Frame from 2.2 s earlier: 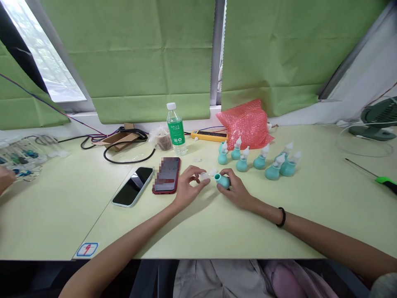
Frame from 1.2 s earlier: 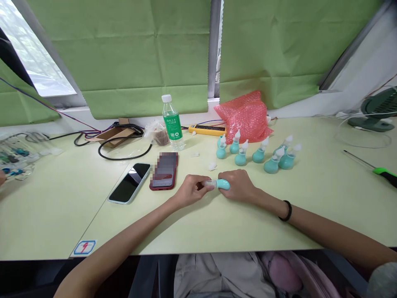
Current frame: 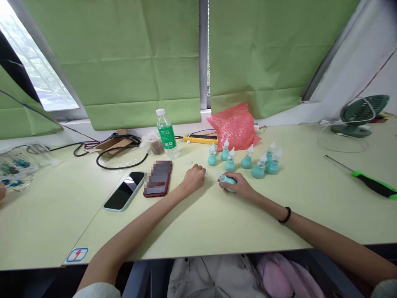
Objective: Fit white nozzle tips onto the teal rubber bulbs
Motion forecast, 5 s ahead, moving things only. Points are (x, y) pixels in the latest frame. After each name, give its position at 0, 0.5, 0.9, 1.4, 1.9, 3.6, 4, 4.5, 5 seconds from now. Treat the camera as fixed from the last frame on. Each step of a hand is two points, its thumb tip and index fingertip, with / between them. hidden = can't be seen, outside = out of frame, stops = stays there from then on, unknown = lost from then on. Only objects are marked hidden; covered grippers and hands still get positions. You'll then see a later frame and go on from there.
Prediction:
teal rubber bulb: (229, 182) (227, 185) (227, 187) (229, 189) (245, 140) (241, 154) stops
clear plastic nozzle base: (221, 178) (216, 180) (217, 181) (218, 186) (240, 128) (242, 147) stops
white nozzle tip: (204, 174) (208, 176) (212, 178) (213, 183) (236, 121) (242, 141) (244, 144) stops
clear plastic nozzle base: hidden hidden (203, 171) (203, 171) (203, 171) hidden hidden (201, 196) (209, 187)
left hand: (205, 177)/(206, 175) (209, 176)/(209, 174) (210, 176)/(209, 179) (211, 182)/(213, 181) (197, 163)/(198, 157) (205, 184)/(209, 180) (206, 187)/(212, 184) (183, 181)/(189, 173) (179, 188)/(180, 181)
right hand: (220, 183)/(221, 183) (219, 187)/(221, 189) (220, 188)/(220, 185) (220, 192)/(222, 193) (235, 139)/(236, 136) (242, 149)/(239, 145) (241, 137)/(242, 132) (199, 205)/(196, 188) (204, 192)/(204, 184)

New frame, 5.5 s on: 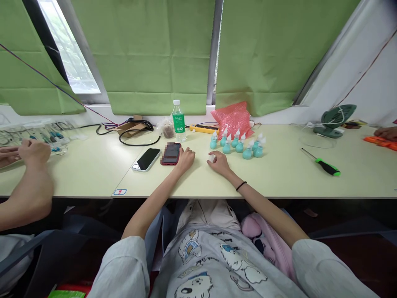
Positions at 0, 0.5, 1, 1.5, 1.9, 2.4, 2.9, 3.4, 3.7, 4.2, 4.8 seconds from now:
clear plastic nozzle base: (213, 158) (212, 157) (209, 157) (207, 158) stops
left hand: (193, 157)/(196, 158) (204, 161)/(206, 161) (205, 159)/(205, 158) stops

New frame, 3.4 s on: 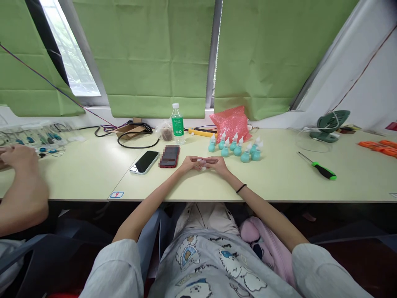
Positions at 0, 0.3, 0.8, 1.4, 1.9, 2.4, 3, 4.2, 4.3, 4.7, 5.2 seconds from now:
left hand: (203, 162)/(205, 160) (204, 163)/(205, 161) (202, 160)/(203, 162) (202, 161)/(203, 159) (200, 158)/(203, 159) (201, 158)/(202, 160) (200, 156)/(199, 151) (202, 167)/(209, 154) (202, 166)/(212, 153) (209, 129)/(212, 123) (210, 137)/(213, 135)

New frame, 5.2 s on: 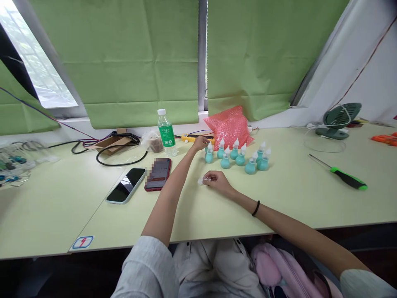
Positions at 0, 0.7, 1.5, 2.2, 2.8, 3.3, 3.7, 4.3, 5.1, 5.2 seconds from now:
clear plastic nozzle base: (202, 180) (208, 176) (204, 194) (215, 180) (217, 179) (218, 179) (216, 181) (211, 177) (208, 179) (208, 180)
teal rubber bulb: (207, 149) (197, 171) (198, 178) (199, 179) (211, 187) (209, 185) (207, 185) (200, 179) (197, 182) (198, 182)
left hand: (207, 146)/(209, 144) (199, 174)/(205, 166) (205, 182)/(208, 173) (202, 185)/(204, 178) (214, 191)/(214, 187) (212, 190)/(213, 185) (216, 188)/(214, 181) (210, 181)/(209, 177) (206, 187)/(207, 183) (207, 190)/(206, 185)
right hand: (203, 182)/(203, 181) (209, 178)/(208, 176) (211, 181)/(207, 174) (213, 172)/(220, 181) (216, 168)/(218, 175) (218, 167)/(222, 171) (213, 171)/(218, 174) (211, 176)/(213, 172) (212, 183)/(209, 177) (212, 183)/(210, 178)

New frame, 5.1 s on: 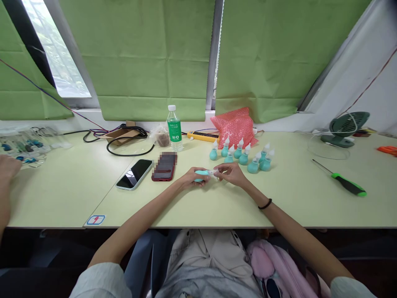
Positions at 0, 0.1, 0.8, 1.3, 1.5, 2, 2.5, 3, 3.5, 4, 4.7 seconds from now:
clear plastic nozzle base: (212, 173) (212, 174) (213, 178) (217, 180) (217, 181) (215, 180) (206, 170) (205, 171) (206, 177) stops
teal rubber bulb: (202, 174) (202, 175) (206, 178) (209, 181) (211, 181) (212, 181) (201, 172) (200, 173) (200, 176) stops
white nozzle tip: hidden hidden hidden hidden hidden hidden (221, 172) (216, 167) (211, 178) (213, 176) (211, 172)
right hand: (215, 176)/(213, 171) (215, 176)/(214, 172) (215, 176)/(218, 183) (216, 177)/(221, 185) (216, 177)/(221, 185) (215, 176)/(221, 184) (215, 175)/(217, 172) (217, 168)/(213, 168) (215, 179)/(212, 182) (216, 175)/(212, 177) (214, 169)/(212, 177)

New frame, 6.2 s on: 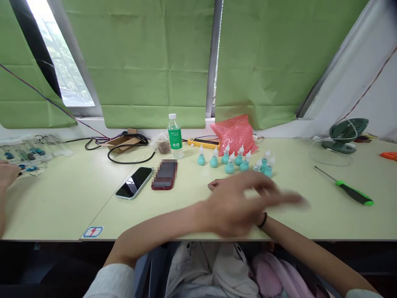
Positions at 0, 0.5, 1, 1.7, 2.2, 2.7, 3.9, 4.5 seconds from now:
teal bulb with white nozzle: (258, 168) (258, 168) (258, 168) (257, 171) (242, 174) (243, 167) (217, 182) (215, 180)

